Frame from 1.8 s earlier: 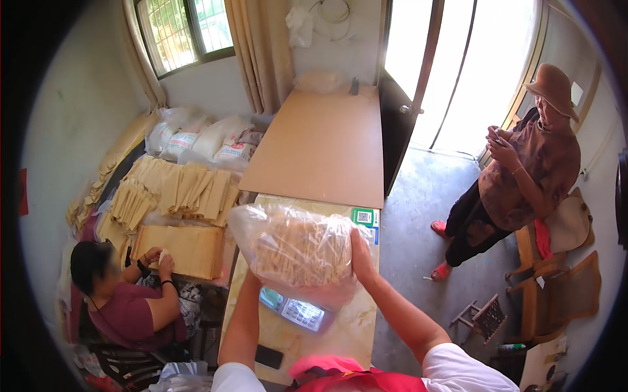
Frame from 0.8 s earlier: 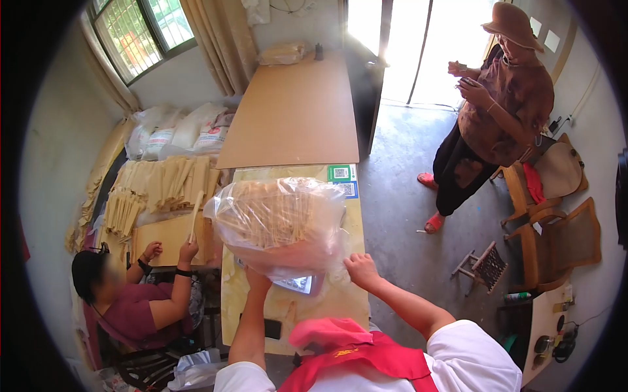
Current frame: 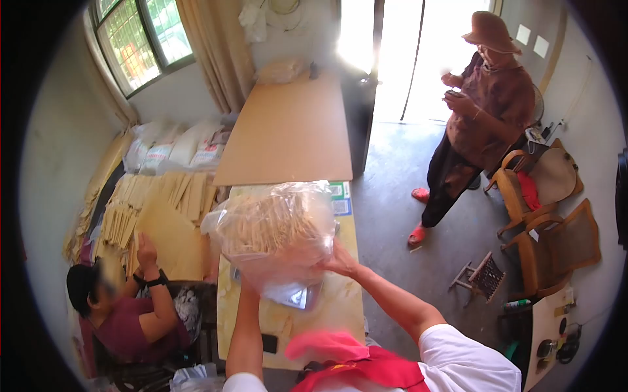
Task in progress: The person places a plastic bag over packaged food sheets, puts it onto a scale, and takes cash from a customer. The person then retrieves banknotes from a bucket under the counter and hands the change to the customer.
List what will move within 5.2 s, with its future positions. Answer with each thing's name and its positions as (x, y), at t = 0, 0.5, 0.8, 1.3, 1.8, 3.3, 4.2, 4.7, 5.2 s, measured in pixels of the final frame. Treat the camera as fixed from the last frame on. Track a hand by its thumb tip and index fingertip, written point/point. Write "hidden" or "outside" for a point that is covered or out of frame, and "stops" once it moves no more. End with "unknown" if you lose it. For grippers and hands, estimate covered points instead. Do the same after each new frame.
clear plastic bag of food sheets: (275, 231) (281, 237) (284, 236) (287, 240) (284, 238) (289, 231) stops
pink cloth: (326, 346) (326, 346) (326, 346) (326, 346) (326, 346) (326, 346) (307, 354) (302, 369) (318, 377)
left hand: (243, 254)/(260, 246) (274, 280)/(277, 275) (281, 278)/(273, 269) (299, 300)/(280, 292) (300, 301)/(294, 292) (298, 324)/(298, 318) (247, 370)/(248, 366) (249, 382)/(249, 378) (275, 382)/(276, 378)
right hand: (314, 270)/(319, 231) (317, 254)/(327, 231) (319, 251)/(325, 235) (335, 269)/(343, 252) (304, 298)/(303, 287) (347, 262)/(347, 255) (327, 361)/(323, 345) (311, 366)/(307, 354) (350, 360)/(350, 349)

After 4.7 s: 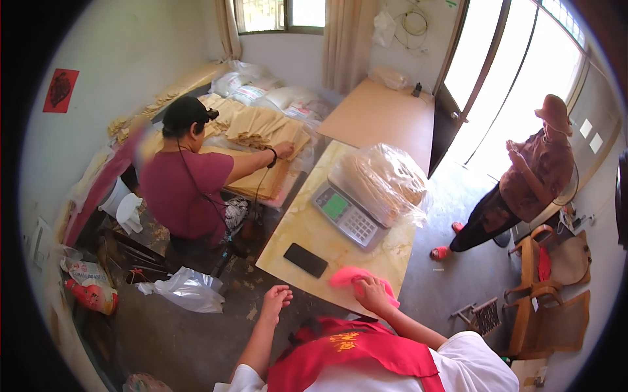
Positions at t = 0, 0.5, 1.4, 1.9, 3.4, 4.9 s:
green 50-yuan banknote: hidden hidden hidden hidden (583, 212) (278, 173)
left hand: (286, 292)/(288, 288) (314, 300)/(315, 297) (301, 324)/(301, 321) (289, 300)/(290, 299) unknown
right hand: (356, 294)/(358, 282) (389, 302)/(392, 292) (398, 301)/(400, 293) (393, 297)/(395, 291) (424, 290)/(424, 289) (326, 227)/(327, 227)

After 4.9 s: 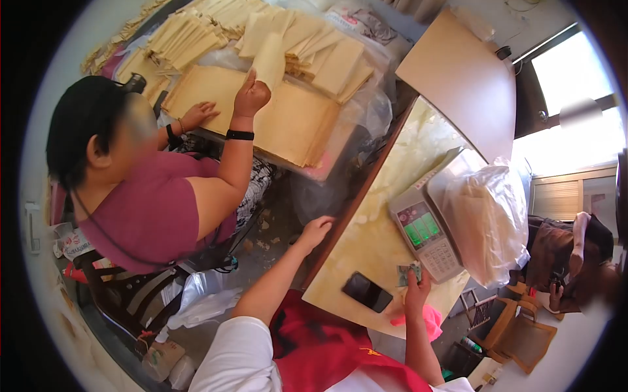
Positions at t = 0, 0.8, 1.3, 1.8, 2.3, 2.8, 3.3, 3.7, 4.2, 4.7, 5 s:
green 50-yuan banknote: (408, 274) (374, 207) (369, 216) (366, 232) (365, 242) (370, 215) (371, 244) (373, 248) (381, 275) (379, 265) (380, 267)
brown change banknotes: hidden hidden hidden hidden hidden hidden (346, 223) (348, 232) (350, 242) (352, 251) (352, 249)
white plastic bucket: hidden hidden (349, 200) (343, 215) (342, 216) (334, 218) (345, 227) (342, 224) (341, 241) stops
wooden cabinet door: hidden (336, 220) (315, 213) (293, 210) stops
left hand: (330, 223)/(334, 220) (359, 185)/(358, 189) (318, 182)/(316, 183) (336, 229)/(333, 225) (335, 223)/(334, 220) (322, 211)/(319, 207) (333, 215)/(331, 211) (351, 222)/(350, 219) (353, 245)/(353, 240) (350, 246)/(351, 239) (348, 242)/(351, 234)
right hand: (411, 272)/(411, 270) (374, 232)/(379, 227) (372, 230)/(377, 225) (373, 234)/(376, 227) (373, 230)/(377, 227) (373, 228)/(378, 224) (368, 232)/(376, 231) (367, 235)/(375, 232) (370, 239)/(375, 234) stops

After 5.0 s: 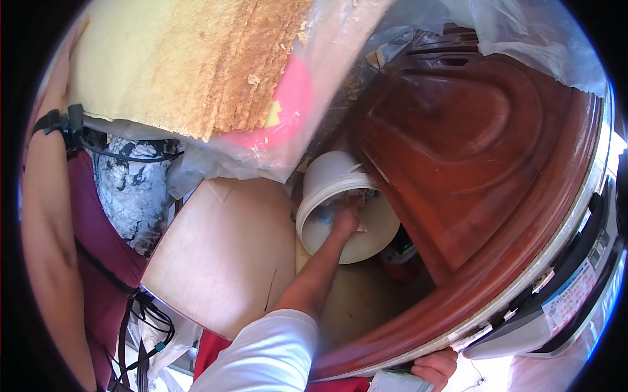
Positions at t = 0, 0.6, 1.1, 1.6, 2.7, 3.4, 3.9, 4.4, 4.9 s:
green 50-yuan banknote: (400, 383) (399, 373) (410, 364) outside hidden hidden (413, 384) (413, 384) (418, 387)
brown change banknotes: (359, 223) (355, 234) (352, 253) hidden hidden outside (546, 377) (558, 370) hidden
white plastic bucket: (346, 208) (346, 210) (336, 265) hidden hidden hidden hidden hidden hidden
left hand: (353, 215)/(360, 199) (356, 223)/(362, 211) (345, 244)/(350, 235) outside unknown
right hand: (403, 375)/(414, 367) (396, 370)/(418, 364) (432, 378)/(437, 367) outside outside outside (541, 372)/(543, 368) (560, 364)/(559, 363) (547, 368)/(548, 367)

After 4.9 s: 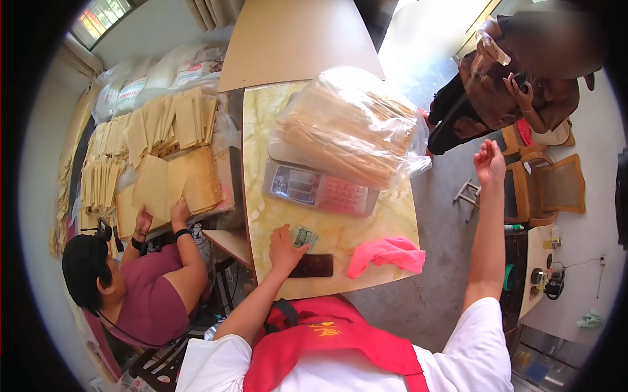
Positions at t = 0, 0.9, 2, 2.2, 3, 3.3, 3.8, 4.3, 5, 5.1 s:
green 50-yuan banknote: (304, 237) (286, 240) (140, 211) (85, 201) (207, 218) (234, 250) hidden hidden hidden hidden
white plastic bucket: hidden hidden hidden hidden hidden hidden (255, 221) (268, 218) (276, 215) (276, 215)
left hand: (300, 242)/(288, 230) (267, 247)/(262, 249) (117, 228)/(118, 226) (67, 226)/(66, 223) (196, 232)/(194, 225) (228, 245)/(228, 242) (260, 222)/(260, 221) (271, 221)/(264, 219) (303, 244)/(303, 243) (294, 240)/(295, 239)
right hand: (495, 142)/(487, 141) (306, 241)/(308, 241) (173, 198)/(170, 195) (119, 178)/(117, 174) (218, 217)/(221, 214) (243, 257)/(240, 251) (275, 224)/(268, 215) stops

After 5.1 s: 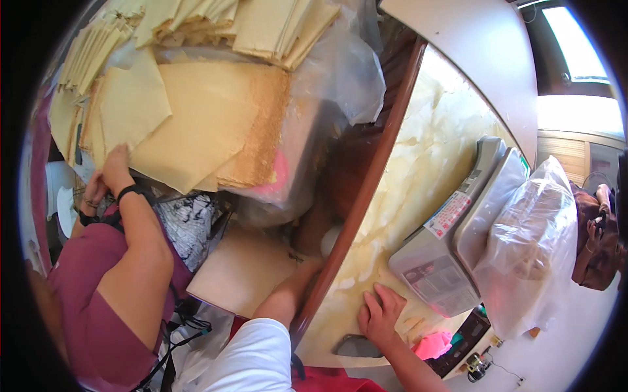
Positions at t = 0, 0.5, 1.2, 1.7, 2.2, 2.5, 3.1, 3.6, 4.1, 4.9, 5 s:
wooden cabinet door: (245, 269) (260, 288) (255, 294) (282, 283) (312, 286) (304, 289) (307, 258) (307, 258) (324, 257) (300, 298) hidden
left hand: (328, 263)/(326, 257) (222, 280)/(210, 265) (212, 300)/(199, 287) (271, 243)/(261, 223) (324, 230)/(329, 221) (328, 228)/(338, 227) (297, 202)/(295, 196) (283, 195)/(278, 191) (316, 219)/(317, 217) (243, 280)/(234, 270) (261, 314)/(256, 303)
right hand: (368, 305)/(368, 294) (368, 310)/(371, 300) (368, 311)/(371, 301) (368, 310)/(370, 301) (367, 310)/(370, 300) (366, 309)/(368, 299) (366, 307)/(366, 297) (361, 310)/(363, 302) (366, 307)/(366, 299) (369, 314)/(369, 307) (369, 317)/(370, 311)

